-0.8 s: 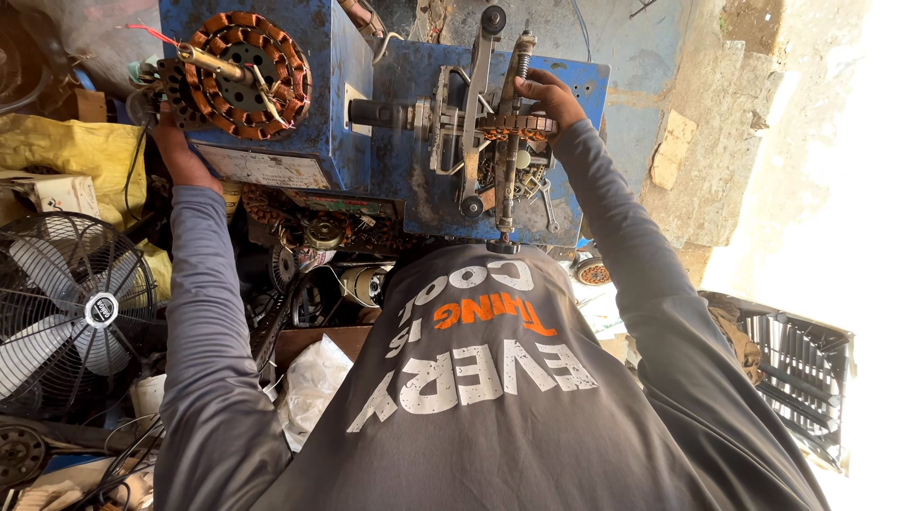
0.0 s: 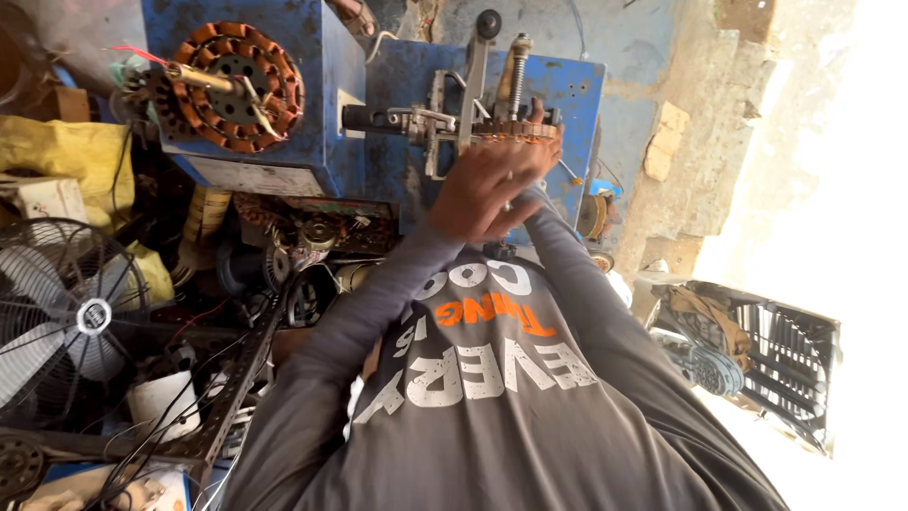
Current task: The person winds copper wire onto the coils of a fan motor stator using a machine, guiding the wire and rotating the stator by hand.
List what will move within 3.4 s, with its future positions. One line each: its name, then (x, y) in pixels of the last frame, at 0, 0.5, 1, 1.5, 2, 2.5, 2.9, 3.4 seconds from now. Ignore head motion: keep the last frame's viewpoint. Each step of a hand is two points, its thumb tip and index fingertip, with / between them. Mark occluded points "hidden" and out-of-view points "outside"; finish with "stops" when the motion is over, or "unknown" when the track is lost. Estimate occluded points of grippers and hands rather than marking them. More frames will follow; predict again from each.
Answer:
copper-wound stator on a thin steel spindle: (515, 132) (527, 130) (542, 128) (552, 123) (538, 121) (544, 134) (550, 135) (552, 133)
left hand: (529, 201)/(528, 165) (585, 136)/(579, 104) (506, 163)/(502, 126) (543, 145)/(533, 136) (537, 139)/(514, 152) (516, 186)/(518, 184) (532, 163)/(536, 150) (562, 110)/(551, 103)
right hand: (499, 134)/(542, 101) (518, 134)/(545, 111) (533, 136)/(554, 113) (552, 137)/(566, 118) (542, 132)/(552, 111) (543, 160)/(542, 140) (537, 166)/(546, 156) (545, 153)/(540, 151)

